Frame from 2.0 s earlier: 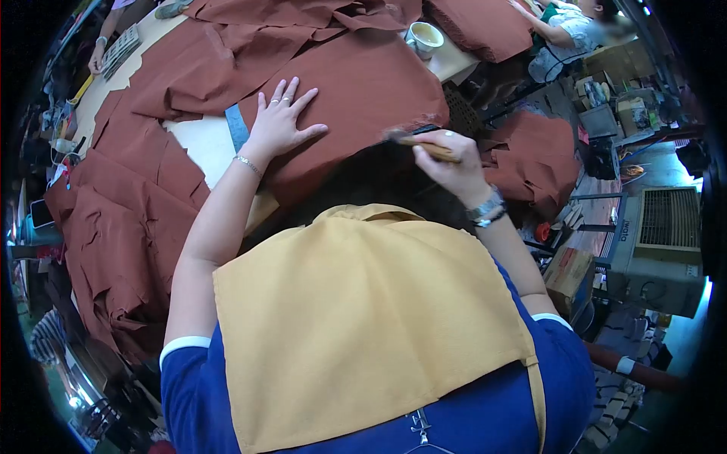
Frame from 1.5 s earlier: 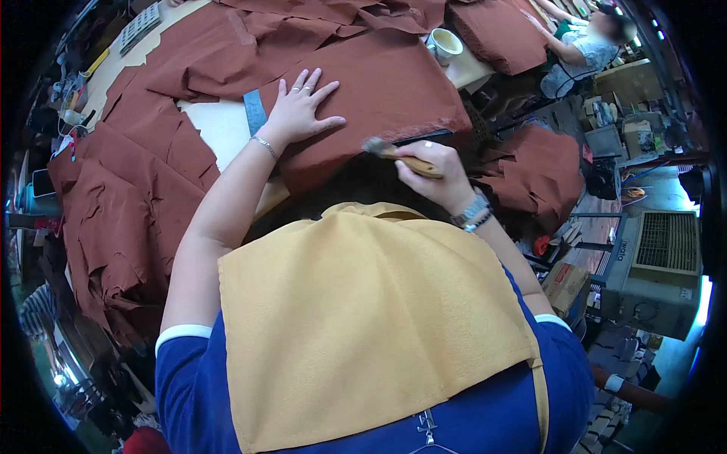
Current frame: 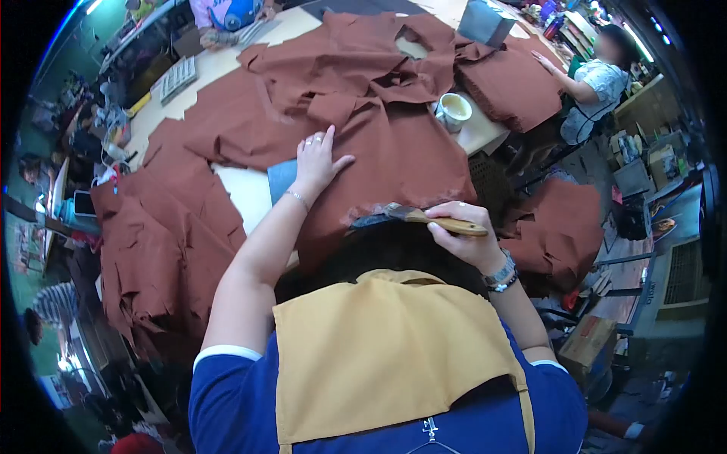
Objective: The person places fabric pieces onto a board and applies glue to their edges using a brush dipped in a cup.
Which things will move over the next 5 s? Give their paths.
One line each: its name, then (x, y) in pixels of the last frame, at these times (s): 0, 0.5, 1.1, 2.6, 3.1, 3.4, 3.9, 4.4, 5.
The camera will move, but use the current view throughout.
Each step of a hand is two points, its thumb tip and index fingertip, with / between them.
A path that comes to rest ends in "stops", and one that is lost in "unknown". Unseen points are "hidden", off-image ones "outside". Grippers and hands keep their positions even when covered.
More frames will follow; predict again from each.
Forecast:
wooden-handled glue brush: (434, 220) (530, 219) (516, 209) (528, 199) (509, 194) (505, 188) (502, 155) (386, 150) (340, 137)
rust-brown fabric piece: (384, 168) (404, 158) (406, 174) (247, 137) (247, 137) (247, 137) (247, 137) (247, 137) hidden
rust-brown fabric piece: hidden hidden hidden (165, 235) (171, 234) (167, 220) (196, 172) (221, 166) (233, 156)
left hand: (348, 156)/(333, 131) (330, 146)/(314, 129) (327, 183)/(317, 179) (233, 192)/(192, 180) (174, 210)/(172, 216) (162, 191)/(164, 196) (236, 122)/(242, 117) (274, 174)/(262, 166) (192, 162)/(175, 154)
right hand: (434, 226)/(432, 215) (529, 222)/(530, 214) (515, 213)/(516, 204) (530, 204)/(528, 194) (511, 196)/(509, 185) (508, 187)/(503, 177) (496, 157)/(490, 154) (366, 179)/(375, 155) (327, 162)/(331, 144)

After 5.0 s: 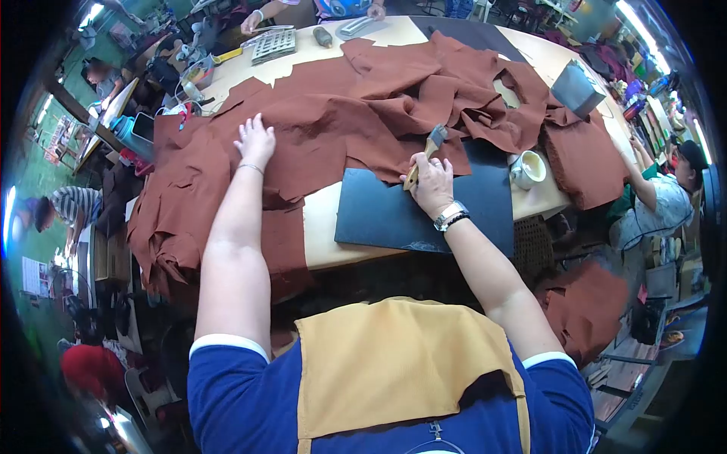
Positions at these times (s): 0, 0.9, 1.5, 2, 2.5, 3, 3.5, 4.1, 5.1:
wooden-handled glue brush: (424, 158) (580, 241) (525, 230) (655, 260) (573, 254) (514, 230) (560, 180) (546, 188) (525, 272)
rust-brown fabric piece: (318, 138) (446, 216) (442, 212) (587, 176) (443, 208) (443, 211) (457, 209) (450, 208) (453, 218)
left hand: (271, 129)/(257, 115) (427, 229)/(425, 193) (389, 208)/(374, 179) (508, 108)/(509, 103) (371, 212)/(374, 206) (405, 247)/(403, 209) (430, 238)/(433, 201) (419, 240)/(425, 201) (427, 229)/(444, 194)
right hand: (404, 177)/(414, 161) (578, 234)/(581, 224) (503, 237)/(519, 230) (633, 248)/(644, 258) (550, 246)/(565, 245) (497, 238)/(509, 228) (558, 179)/(560, 175) (548, 195)/(552, 190) (530, 277)/(533, 270)

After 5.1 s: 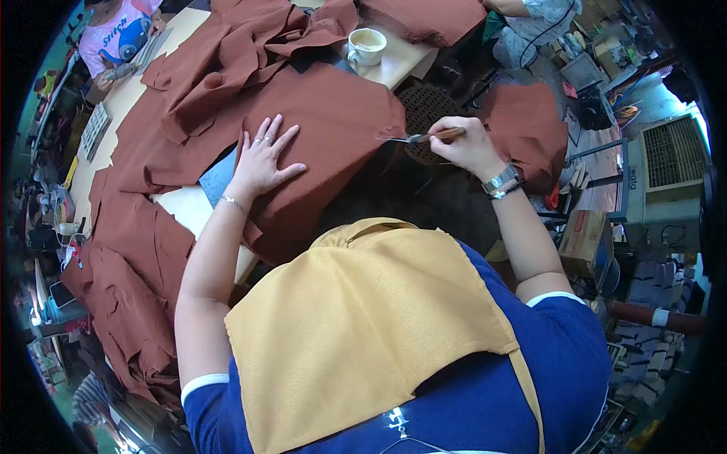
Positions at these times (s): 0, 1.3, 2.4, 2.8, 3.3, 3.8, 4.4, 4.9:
wooden-handled glue brush: (425, 137) (382, 156) (389, 22) (394, 23) (342, 165) (350, 182) (314, 200) (333, 201)
rust-brown fabric piece: (316, 142) (315, 136) (308, 130) (309, 128) (304, 130) (306, 132) (309, 135) (309, 127)
left hand: (303, 170)/(295, 127) (277, 183)/(260, 151) stops
right hand: (433, 138)/(431, 130) (382, 162)/(379, 152) (383, 23)/(389, 18) (388, 21)/(392, 23) (348, 171)/(342, 160) (355, 188)/(349, 178) (320, 205)/(312, 197) (341, 209)/(330, 199)

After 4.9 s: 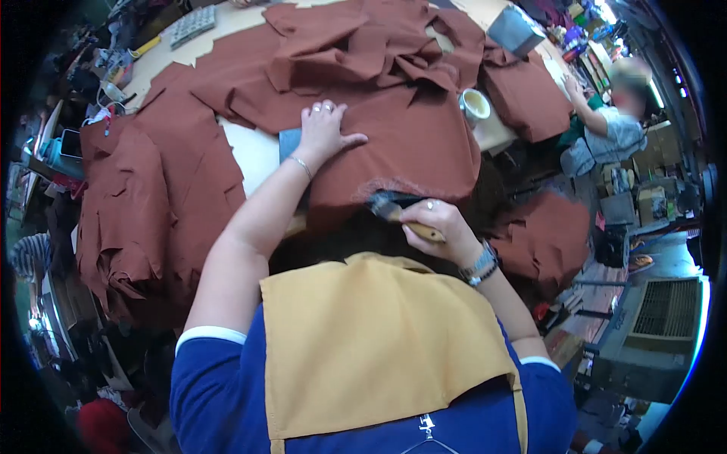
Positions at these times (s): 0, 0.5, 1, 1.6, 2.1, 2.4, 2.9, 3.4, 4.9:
wooden-handled glue brush: (407, 221) (526, 212) (542, 223) (520, 191) (509, 181) (518, 178) (477, 167) (474, 159) (500, 138)
rust-brown fabric piece: (398, 148) (417, 104) (290, 12) (296, 54) stops
rust-brown fabric piece: hidden hidden (120, 212) (120, 212) (120, 226) (125, 199) (348, 147) (369, 165) (390, 163)
left hand: (363, 141)/(342, 108) (416, 3)/(414, 4) (227, 35)/(221, 44) (232, 162)/(212, 142) (135, 172)/(131, 172) (141, 111)/(153, 103) (355, 165)/(349, 133) (348, 158)/(344, 129) (369, 189)/(365, 150)
right hand: (409, 231)/(406, 219) (529, 216)/(528, 206) (543, 226)/(542, 216) (528, 193)/(523, 180) (506, 181)/(502, 164) (516, 179)/(509, 163) (447, 178)/(470, 166) (455, 166)/(469, 155) (494, 141)/(494, 136)

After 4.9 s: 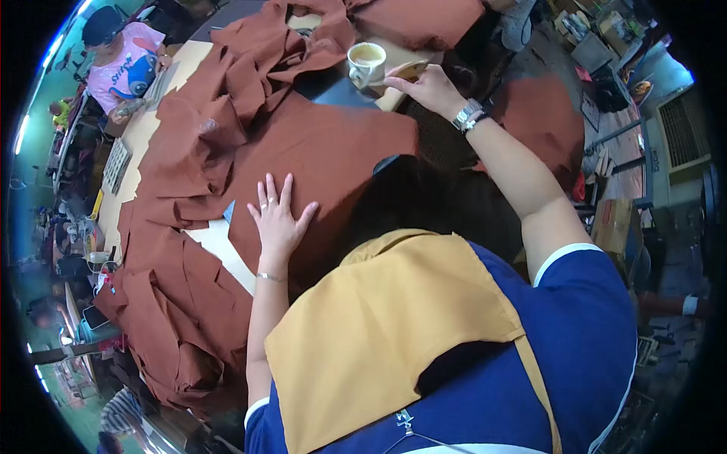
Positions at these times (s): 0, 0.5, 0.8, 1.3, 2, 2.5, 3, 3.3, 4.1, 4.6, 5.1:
wooden-handled glue brush: (396, 75) (421, 157) (412, 153) (428, 150) (420, 159) (406, 163) (375, 191) (354, 204) (355, 213) (331, 225) (368, 195)
rust-brown fabric piece: (318, 170) hidden hidden hidden (339, 156) (328, 157) hidden hidden (323, 153) (330, 151) (320, 152)
right hand: (390, 83)/(391, 77) (422, 161)/(422, 154) (412, 159)/(411, 151) (432, 154)/(430, 148) (417, 168)/(415, 159) (407, 169)/(405, 160) (377, 198)/(372, 190) (358, 211)/(350, 202) (363, 217)/(355, 208) (334, 229)/(324, 222) (374, 201)/(366, 190)

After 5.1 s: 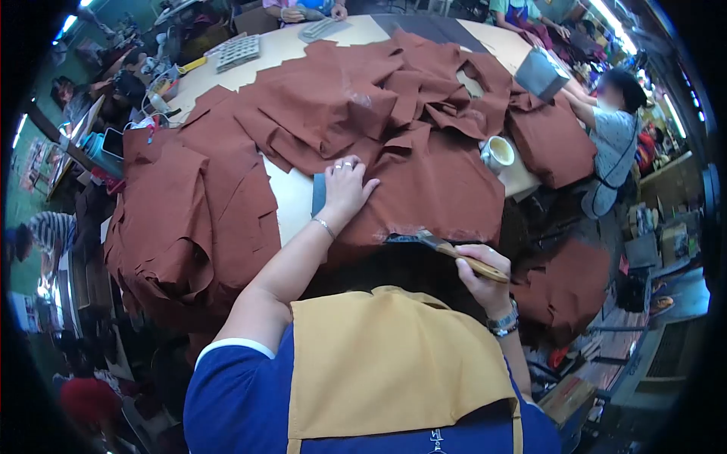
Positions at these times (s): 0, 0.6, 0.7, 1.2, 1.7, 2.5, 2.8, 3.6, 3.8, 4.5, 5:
wooden-handled glue brush: (460, 255) (546, 265) (547, 269) (533, 260) (519, 239) (525, 224) (464, 216) (529, 150) (516, 147) (536, 153) (526, 247)
rust-brown fabric piece: (420, 193) (425, 51) (390, 7) (370, 96) stops
rust-brown fabric piece: (159, 204) (159, 204) (159, 204) (159, 204) (156, 232) (371, 197) (386, 191) (435, 203) (432, 199) (430, 200) (430, 208)
left hand: (375, 184)/(362, 163) outside outside (265, 129)/(259, 140) (204, 196)/(189, 188) (358, 193)/(360, 167) (373, 204)/(365, 174) (404, 226)/(395, 186) (400, 230)/(390, 189) (407, 223)/(402, 185) (399, 228)/(396, 189)
right hand: (460, 262)/(462, 251) (546, 268)/(546, 259) (547, 273)/(547, 264) (535, 264)/(533, 255) (520, 241)/(518, 232) (501, 225)/(513, 224) (434, 235)/(454, 221) (525, 150)/(528, 147) (510, 146)/(516, 147) (526, 153)/(528, 147) (522, 247)/(523, 243)

